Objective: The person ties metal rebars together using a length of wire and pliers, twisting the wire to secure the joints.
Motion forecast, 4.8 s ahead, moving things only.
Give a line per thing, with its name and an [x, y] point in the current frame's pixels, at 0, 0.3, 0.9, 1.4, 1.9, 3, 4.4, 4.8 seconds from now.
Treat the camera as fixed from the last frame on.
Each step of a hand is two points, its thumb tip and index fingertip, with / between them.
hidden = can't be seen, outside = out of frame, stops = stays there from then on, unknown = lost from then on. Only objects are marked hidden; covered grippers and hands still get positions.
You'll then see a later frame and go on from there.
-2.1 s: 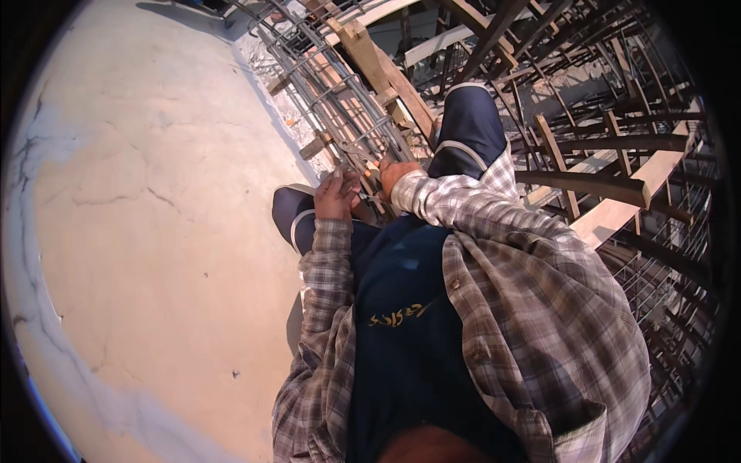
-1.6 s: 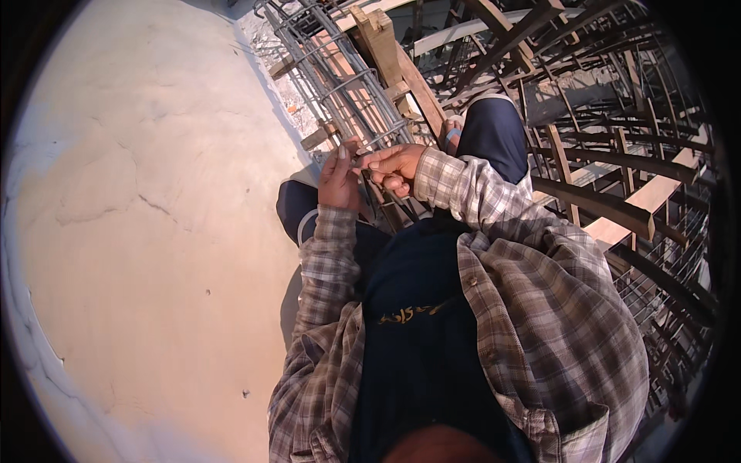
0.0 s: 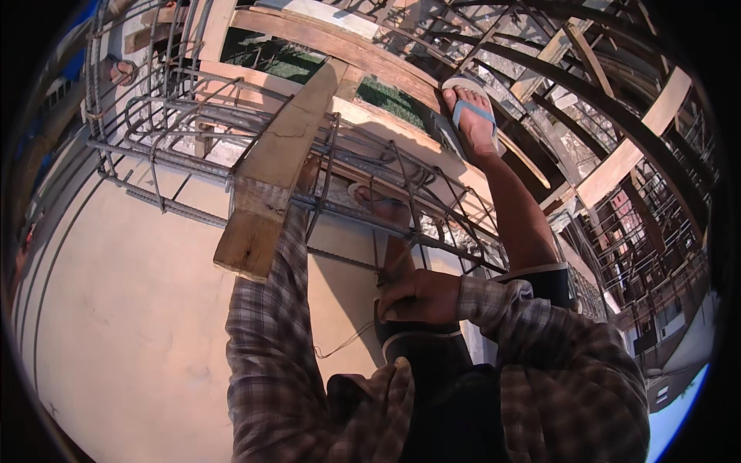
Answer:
thin tie wire: [347, 340] [448, 223] [436, 173] [430, 181] hidden hidden hidden hidden
left hand: [271, 146]/[286, 136] [291, 129]/[301, 125] [273, 137]/[296, 136] [261, 151]/[289, 141] [310, 146]/[313, 141] [307, 140]/[312, 137] [244, 126]/[245, 141] [243, 121]/[251, 135]
right hand: [391, 317]/[385, 318] [459, 215]/[448, 217] [442, 175]/[442, 177] [432, 191]/[434, 192] [436, 191]/[437, 192] [431, 184]/[428, 188] [430, 191]/[431, 194] [433, 191]/[432, 191]

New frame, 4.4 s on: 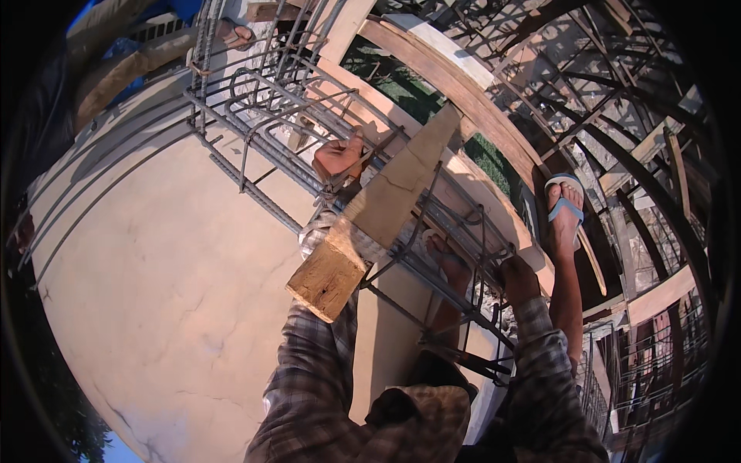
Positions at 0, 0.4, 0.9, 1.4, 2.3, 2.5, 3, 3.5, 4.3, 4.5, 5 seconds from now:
thin tie wire: hidden hidden hidden [500, 256] [484, 256] [482, 259] [474, 254] [473, 252] [477, 257] stops
left hand: [350, 140]/[346, 155] [350, 135]/[353, 151] [329, 305]/[346, 283] [431, 271]/[441, 261] [451, 254]/[457, 256] [454, 258]/[457, 257] [453, 258]/[452, 254] [451, 253]/[453, 247] [464, 275]/[465, 262] [460, 282]/[465, 269] [469, 282]/[477, 273]
right hand: [500, 268]/[500, 270] [502, 268]/[501, 268] [507, 263]/[505, 265] [506, 260]/[506, 264] [492, 255]/[497, 257] [488, 257]/[496, 260] [487, 253]/[486, 253] [483, 253]/[484, 250] [488, 256]/[491, 254] [490, 253]/[492, 253] [479, 260]/[479, 255]

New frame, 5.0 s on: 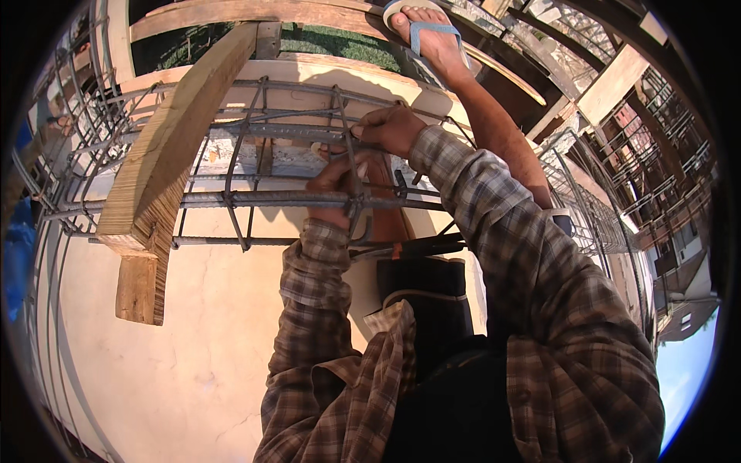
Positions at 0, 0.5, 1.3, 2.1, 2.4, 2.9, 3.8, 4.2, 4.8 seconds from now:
thin tie wire: [351, 139] [346, 133] [349, 127] [350, 121] [347, 120] [338, 126] [339, 118] stops
left hand: [357, 168]/[362, 154] [342, 242]/[329, 222] [353, 134]/[342, 132] [352, 115]/[338, 111] [349, 102]/[336, 99] [324, 106]/[311, 106] [336, 119]/[324, 119] [349, 111]/[335, 112] [329, 131]/[329, 125]
right hand: [356, 140]/[357, 135] [353, 144]/[353, 133] [342, 128]/[344, 124] [352, 127]/[354, 125] [346, 124]/[349, 121] [348, 122]/[349, 122] [345, 107]/[346, 110] stops

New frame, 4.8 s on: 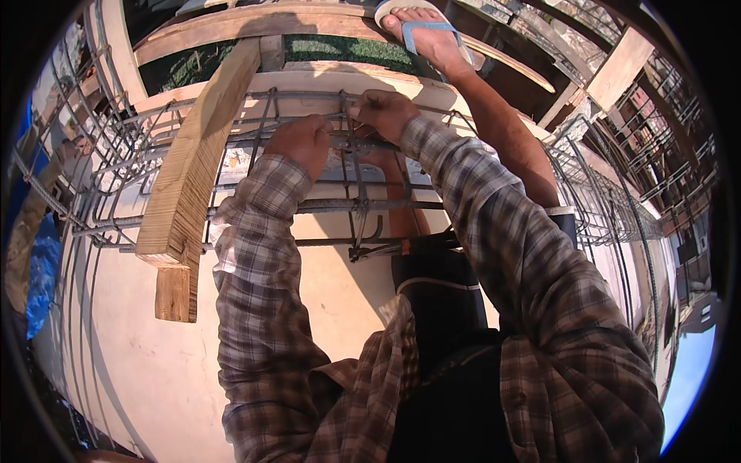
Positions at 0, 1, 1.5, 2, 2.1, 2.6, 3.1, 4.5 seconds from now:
pliers with black and orange handles: [409, 245] [409, 245] [409, 245] [409, 245] [409, 245] [409, 245] [409, 245] [466, 209]
thin tie wire: [343, 125] [344, 130] [351, 134] [346, 128] [351, 129] [348, 139] [345, 133] [365, 195]
left hand: [334, 140]/[334, 133] [333, 148]/[330, 152] [347, 124]/[347, 127] [357, 140]/[354, 136] [356, 138]/[351, 135] [351, 127]/[345, 128] [334, 100]/[343, 109] [329, 249]/[313, 225]
right hand: [349, 109]/[353, 115] [353, 113]/[355, 119] [361, 134]/[367, 134] [359, 122]/[359, 116] [361, 106]/[359, 104] [360, 145]/[364, 144] [359, 133]/[356, 115] [458, 258]/[450, 227]

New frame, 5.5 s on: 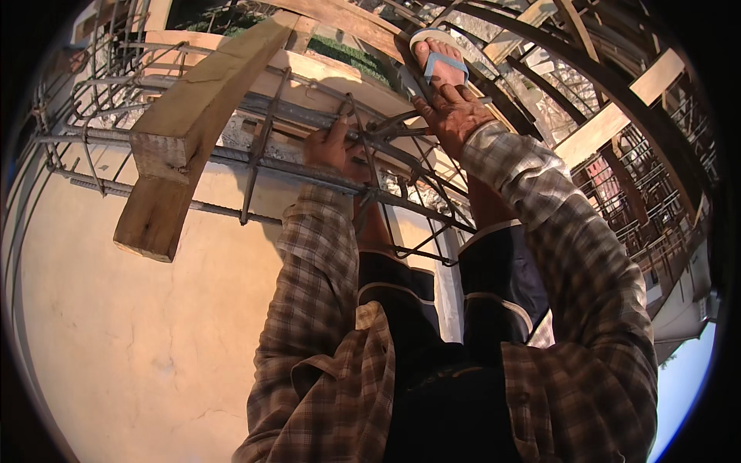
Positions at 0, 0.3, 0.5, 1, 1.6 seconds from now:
pliers with black and orange handles: [412, 123] [412, 117] [414, 130] [415, 168] [415, 115]
left hand: [344, 115]/[347, 126] [348, 115]/[350, 125] [349, 117]/[350, 128] [347, 115]/[350, 124] [424, 190]/[404, 144]
right hand: [423, 100]/[417, 74] [434, 117]/[426, 92] [431, 122]/[434, 108] [417, 195]/[426, 186] [448, 127]/[454, 104]

